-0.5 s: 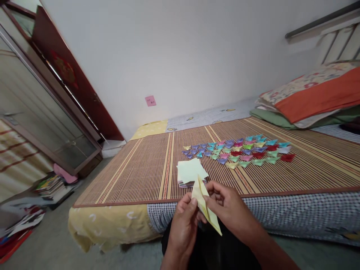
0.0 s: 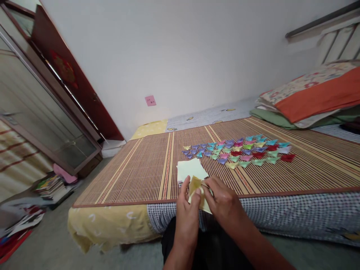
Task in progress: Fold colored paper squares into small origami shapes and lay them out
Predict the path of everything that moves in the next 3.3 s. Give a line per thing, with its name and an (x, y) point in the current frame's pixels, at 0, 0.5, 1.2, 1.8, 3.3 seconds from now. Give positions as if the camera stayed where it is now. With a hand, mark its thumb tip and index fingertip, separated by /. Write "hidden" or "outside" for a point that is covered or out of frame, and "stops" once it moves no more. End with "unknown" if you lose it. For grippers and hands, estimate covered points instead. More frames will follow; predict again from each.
pale yellow origami paper: (199, 193) (201, 194) (202, 194) (200, 187) (211, 189)
left hand: (197, 188)/(190, 176) (197, 191)/(198, 182) (199, 186)/(199, 186) (201, 180)/(199, 175) (208, 186)/(210, 184)
right hand: (205, 185)/(202, 191) (211, 186)/(205, 188) (206, 181)/(207, 185) (207, 179)/(209, 184) (214, 177)/(214, 180)

